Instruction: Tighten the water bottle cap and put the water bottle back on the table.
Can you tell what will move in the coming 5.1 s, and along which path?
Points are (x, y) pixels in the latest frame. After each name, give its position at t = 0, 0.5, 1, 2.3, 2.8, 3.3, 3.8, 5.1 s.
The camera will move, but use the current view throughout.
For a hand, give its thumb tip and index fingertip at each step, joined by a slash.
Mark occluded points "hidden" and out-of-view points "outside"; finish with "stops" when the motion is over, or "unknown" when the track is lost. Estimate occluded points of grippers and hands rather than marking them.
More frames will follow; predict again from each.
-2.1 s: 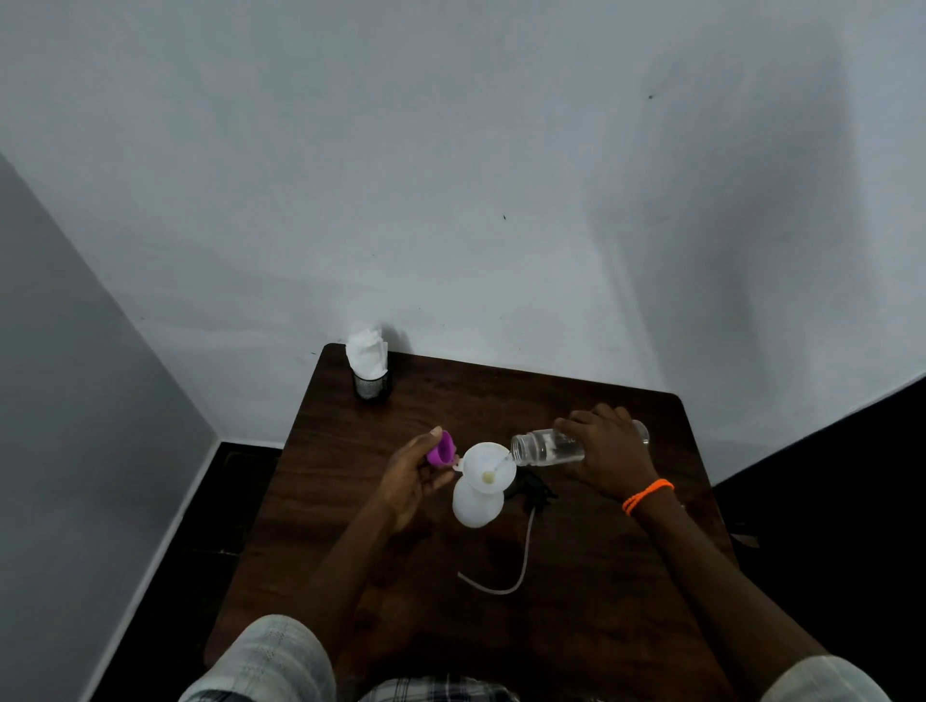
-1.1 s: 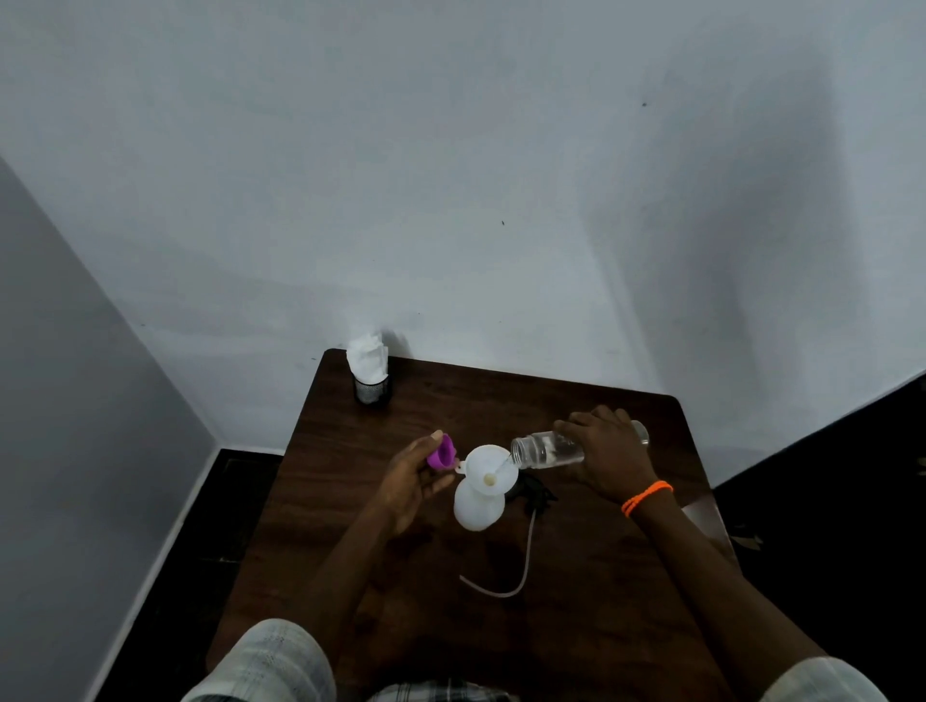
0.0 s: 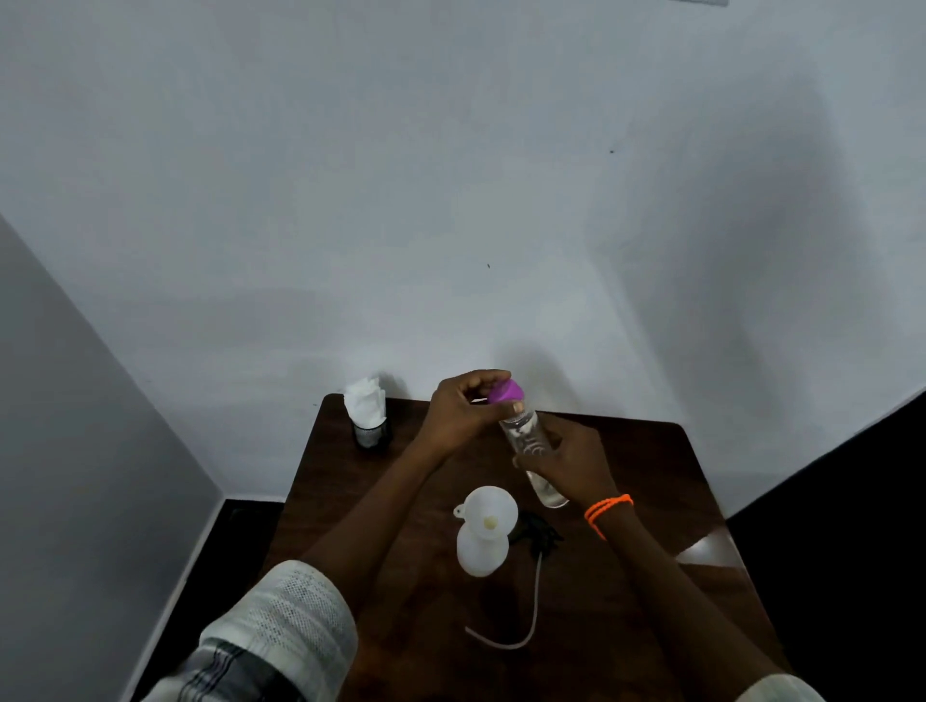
clear plastic water bottle: (535, 450) (518, 434) (528, 427) (518, 410) (517, 400) (513, 397) stops
purple bottle cap: (505, 392) (509, 370) (520, 362) (522, 339) (525, 330) (525, 333) (529, 332) (516, 331)
left hand: (517, 409)/(507, 377) (513, 387)/(521, 353) (521, 379)/(525, 347) (496, 336)/(506, 327) (502, 334)/(508, 325) (498, 311)/(519, 334) (513, 329)/(507, 327) (522, 334)/(517, 323)
right hand: (518, 465)/(524, 438) (503, 445)/(515, 425) (510, 436)/(523, 419) (501, 413)/(518, 398) (502, 403)/(515, 383) (500, 401)/(509, 375) (500, 402)/(508, 377) (494, 402)/(503, 382)

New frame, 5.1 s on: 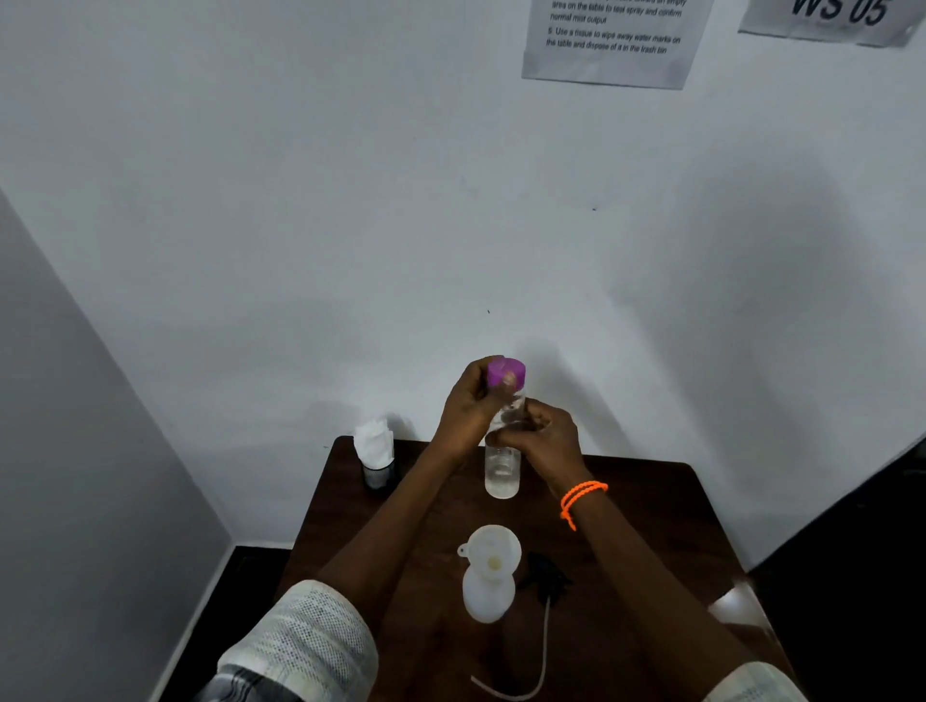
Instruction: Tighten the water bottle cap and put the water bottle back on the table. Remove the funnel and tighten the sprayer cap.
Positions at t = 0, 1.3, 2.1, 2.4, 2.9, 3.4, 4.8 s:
clear plastic water bottle: (503, 439) (469, 447) (437, 460) stops
purple bottle cap: (506, 372) (466, 400) (437, 432) stops
small white funnel: (493, 551) (493, 551) (493, 551) (493, 551) (493, 551) (493, 550) (493, 474)
left hand: (513, 375)/(510, 365) (471, 428)/(465, 422) (439, 458)/(439, 441) (444, 455)/(430, 455) (444, 487)/(445, 489) (463, 543)/(464, 549) (473, 488)/(473, 490)
right hand: (490, 439)/(499, 421) (460, 451)/(468, 433) (430, 451)/(439, 442) (433, 450)/(440, 440) (473, 483)/(482, 468) (511, 532)/(512, 531) (519, 500)/(511, 486)

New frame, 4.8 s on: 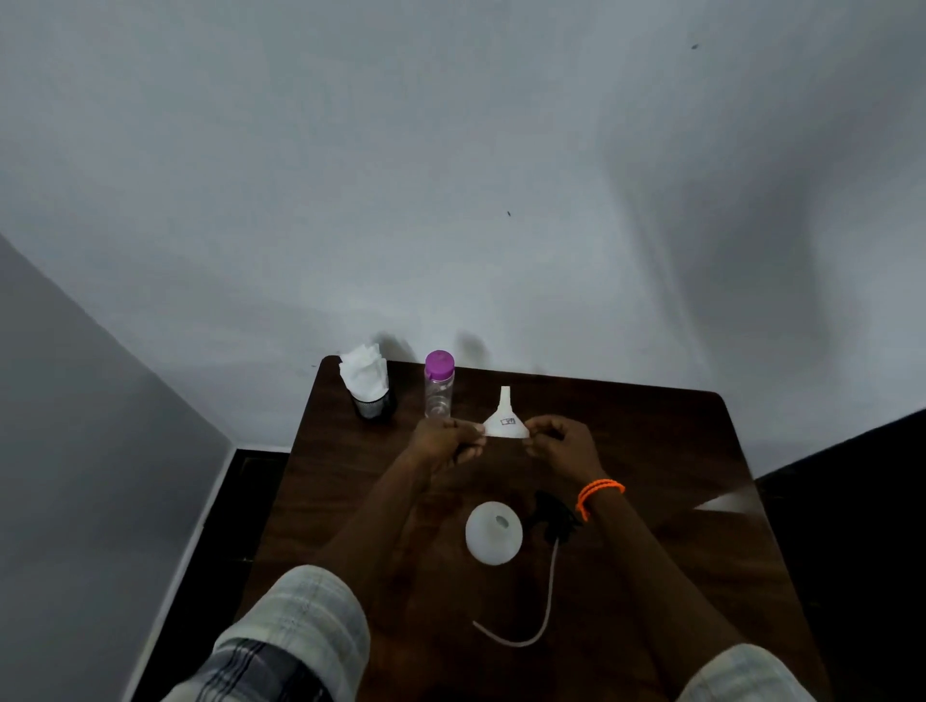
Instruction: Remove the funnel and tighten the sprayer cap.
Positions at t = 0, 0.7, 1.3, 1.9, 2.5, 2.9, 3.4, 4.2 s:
white spray bottle body: (493, 533) (493, 533) (493, 533) (496, 533) (479, 521) (465, 517) (462, 519) (486, 465)
black spray head with tube: (554, 517) (554, 517) (554, 517) (555, 513) (600, 491) (622, 419) (586, 411) (464, 408)
left hand: (480, 436)/(481, 438) (487, 433)/(483, 437) (476, 456)/(474, 459) (500, 577)/(481, 494) (491, 561)/(467, 486) (479, 564)/(462, 482) (476, 567)/(459, 484) (513, 513)/(477, 429)
right hand: (534, 448)/(525, 435) (514, 426)/(514, 416) (556, 470)/(559, 468) (541, 525)/(559, 528) (583, 489)/(597, 486) (605, 405)/(605, 403) (563, 407)/(573, 410) (458, 440)/(473, 390)

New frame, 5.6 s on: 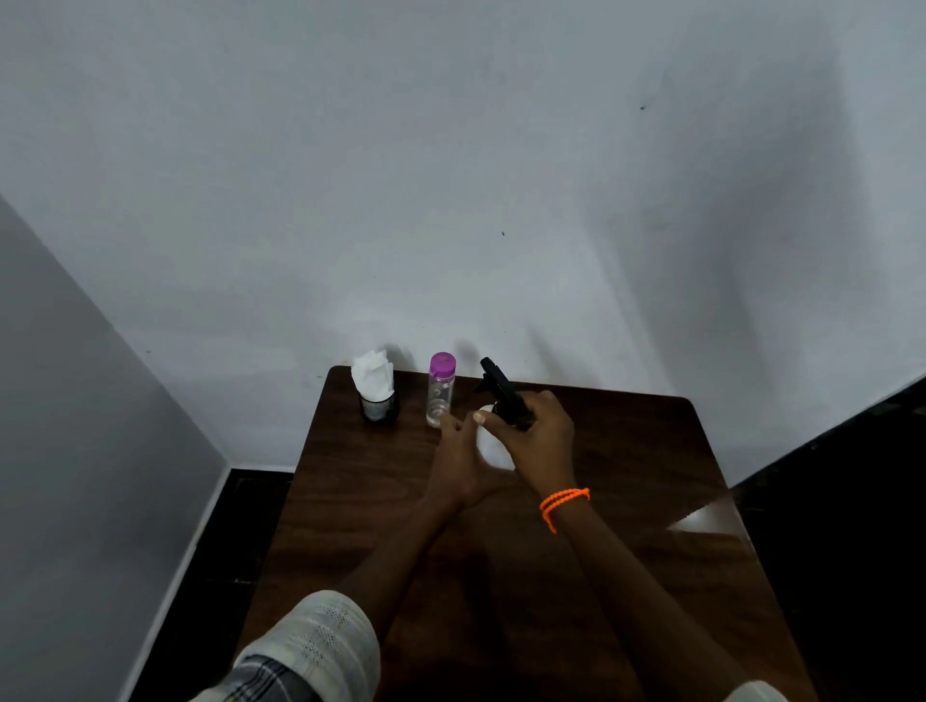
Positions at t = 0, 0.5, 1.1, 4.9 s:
white spray bottle body: (493, 441) (490, 441) (491, 445) (470, 662)
black spray head with tube: (503, 394) (499, 393) (502, 391) (462, 554)
right hand: (478, 417)/(500, 410) (486, 421)/(491, 402) (483, 426)/(498, 415) (425, 548)/(450, 574)

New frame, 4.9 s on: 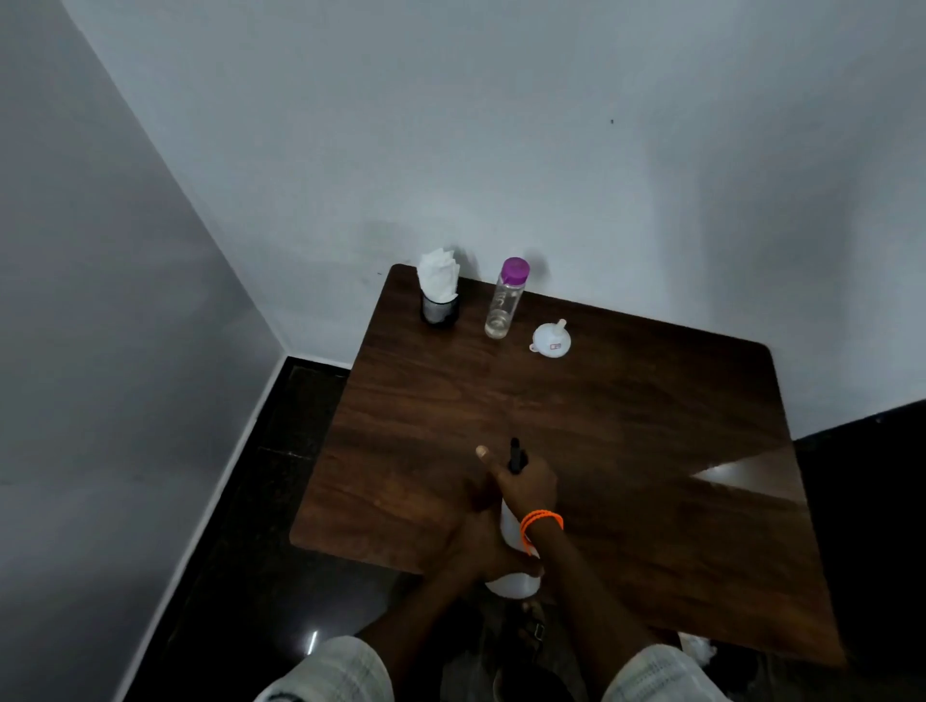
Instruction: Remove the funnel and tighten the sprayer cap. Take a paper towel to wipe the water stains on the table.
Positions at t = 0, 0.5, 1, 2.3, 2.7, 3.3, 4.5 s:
white spray bottle body: (514, 550) (549, 561) (603, 570) (610, 415) (614, 360) (617, 342) (610, 342)
black spray head with tube: (517, 457) (578, 471) (664, 490) (642, 370) (643, 328) (644, 311) (640, 310)
right hand: (481, 446)/(501, 474) (543, 461)/(554, 485) (617, 466)/(631, 508) (611, 397)/(624, 387) (620, 352)/(640, 338) (622, 341)/(650, 334) (430, 274)/(440, 281)

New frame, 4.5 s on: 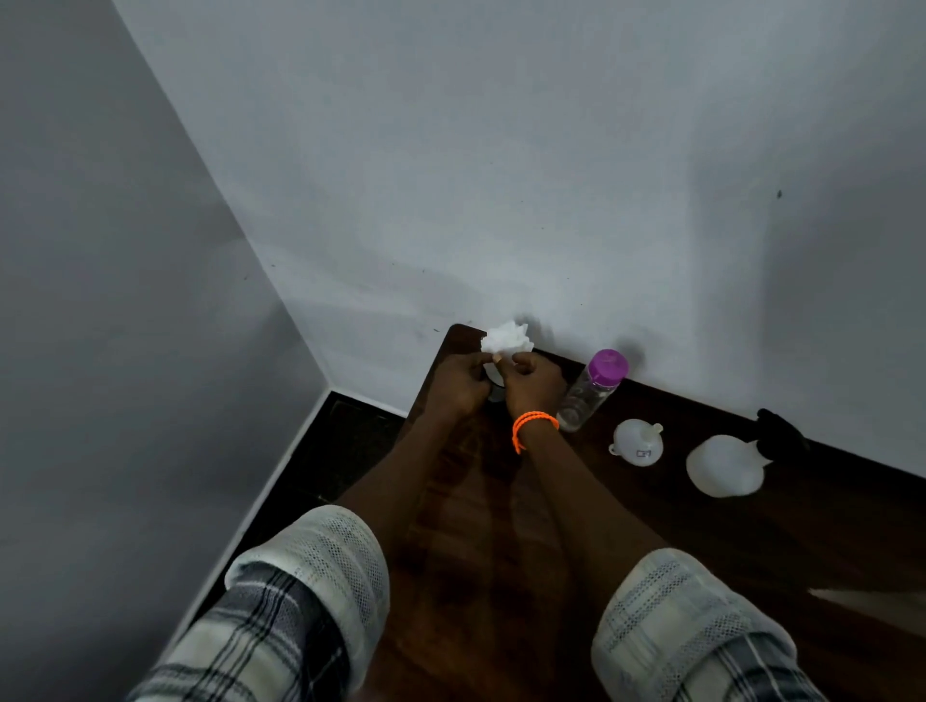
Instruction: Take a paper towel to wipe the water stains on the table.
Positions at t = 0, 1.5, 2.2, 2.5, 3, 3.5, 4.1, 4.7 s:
folded white paper towel: hidden (545, 398) (463, 421) (452, 421) (450, 403) (444, 435) (387, 550) (364, 691)
left hand: (477, 378)/(494, 361) (493, 398)/(503, 387) (435, 418)/(433, 396) (434, 453)/(435, 427) (448, 431)/(449, 395) (430, 466)/(435, 426) (372, 605)/(378, 548) outside
right hand: (496, 355)/(508, 362) (566, 398)/(564, 386) (501, 444)/(511, 443) (468, 458)/(478, 434) (450, 435)/(461, 403) (433, 472)/(444, 442) (376, 615)/(389, 569) outside

